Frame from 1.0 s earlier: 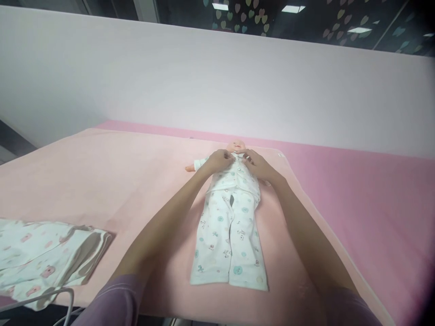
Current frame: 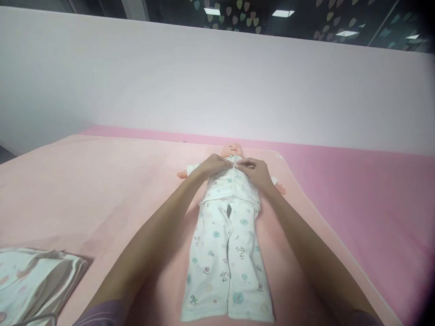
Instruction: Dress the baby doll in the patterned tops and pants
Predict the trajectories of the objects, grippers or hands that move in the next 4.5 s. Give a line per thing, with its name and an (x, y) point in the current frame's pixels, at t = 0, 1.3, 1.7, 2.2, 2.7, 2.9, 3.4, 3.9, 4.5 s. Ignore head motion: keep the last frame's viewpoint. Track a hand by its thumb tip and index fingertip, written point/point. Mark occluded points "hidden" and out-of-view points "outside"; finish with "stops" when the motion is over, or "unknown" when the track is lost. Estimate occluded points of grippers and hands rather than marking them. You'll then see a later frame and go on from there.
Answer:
left hand: (232, 168)/(230, 169) (231, 156)/(232, 157) (232, 154)/(233, 155) (232, 155)/(233, 155) (232, 155)/(234, 157) (237, 159)/(234, 158) (236, 158)/(234, 158) (233, 155)/(231, 157) (232, 156)/(230, 154)
right hand: (235, 165)/(237, 165) (236, 159)/(237, 158) stops

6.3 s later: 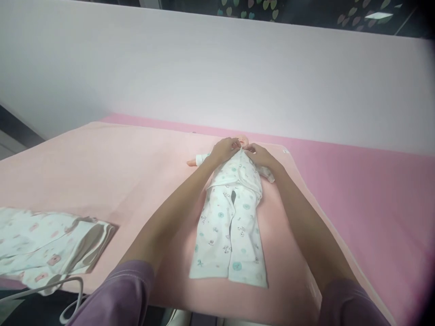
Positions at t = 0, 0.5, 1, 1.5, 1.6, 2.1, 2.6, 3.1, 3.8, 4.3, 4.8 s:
left hand: (238, 150)/(240, 148) (239, 147)/(240, 147) (238, 146)/(239, 147) (239, 146)/(238, 149) (240, 145)/(238, 148) (239, 146)/(237, 145) (239, 145)/(233, 142) (238, 148)/(232, 143) (234, 154)/(238, 154) (234, 154)/(238, 146) (231, 154)/(232, 149)
right hand: (246, 151)/(245, 149) (242, 147)/(245, 146) (239, 147)/(243, 146) (238, 148)/(241, 148) (239, 149)/(241, 148) (241, 147)/(242, 148) (241, 148)/(241, 148) (240, 148)/(243, 148) (239, 179)/(232, 168) (240, 184)/(231, 178) (240, 192)/(234, 182)

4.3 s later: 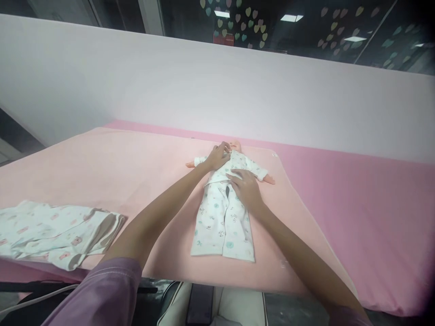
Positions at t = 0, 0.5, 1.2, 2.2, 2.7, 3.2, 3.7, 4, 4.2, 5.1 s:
left hand: (228, 157)/(231, 150) (225, 157)/(226, 152) (191, 243)/(191, 240) (192, 283)/(193, 281) (196, 284)/(197, 281) (196, 286)/(197, 281) (197, 289)/(197, 281) (196, 289)/(197, 280) (197, 288)/(197, 280) (196, 286)/(195, 285)
right hand: (232, 181)/(225, 176) (232, 187)/(228, 179) (255, 259)/(250, 251) (219, 285)/(220, 282) (214, 283)/(219, 286) (215, 280)/(219, 286) (219, 287)/(219, 290) (220, 290)/(220, 292) stops

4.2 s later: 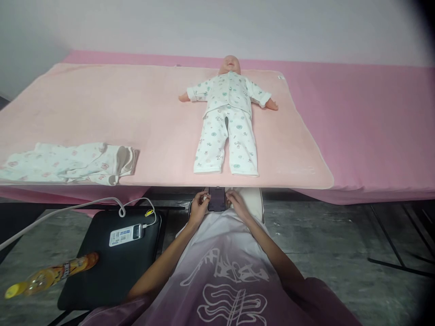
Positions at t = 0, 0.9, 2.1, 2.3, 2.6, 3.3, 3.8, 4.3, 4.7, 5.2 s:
right hand: (227, 195)/(227, 197) (226, 196)/(226, 198) (224, 197)/(225, 197) (224, 198)/(225, 198) (222, 202)/(225, 197) (225, 197)/(225, 197) (224, 198)/(225, 198) (222, 202)/(225, 197) (225, 198)/(226, 197) (225, 197)/(225, 197)

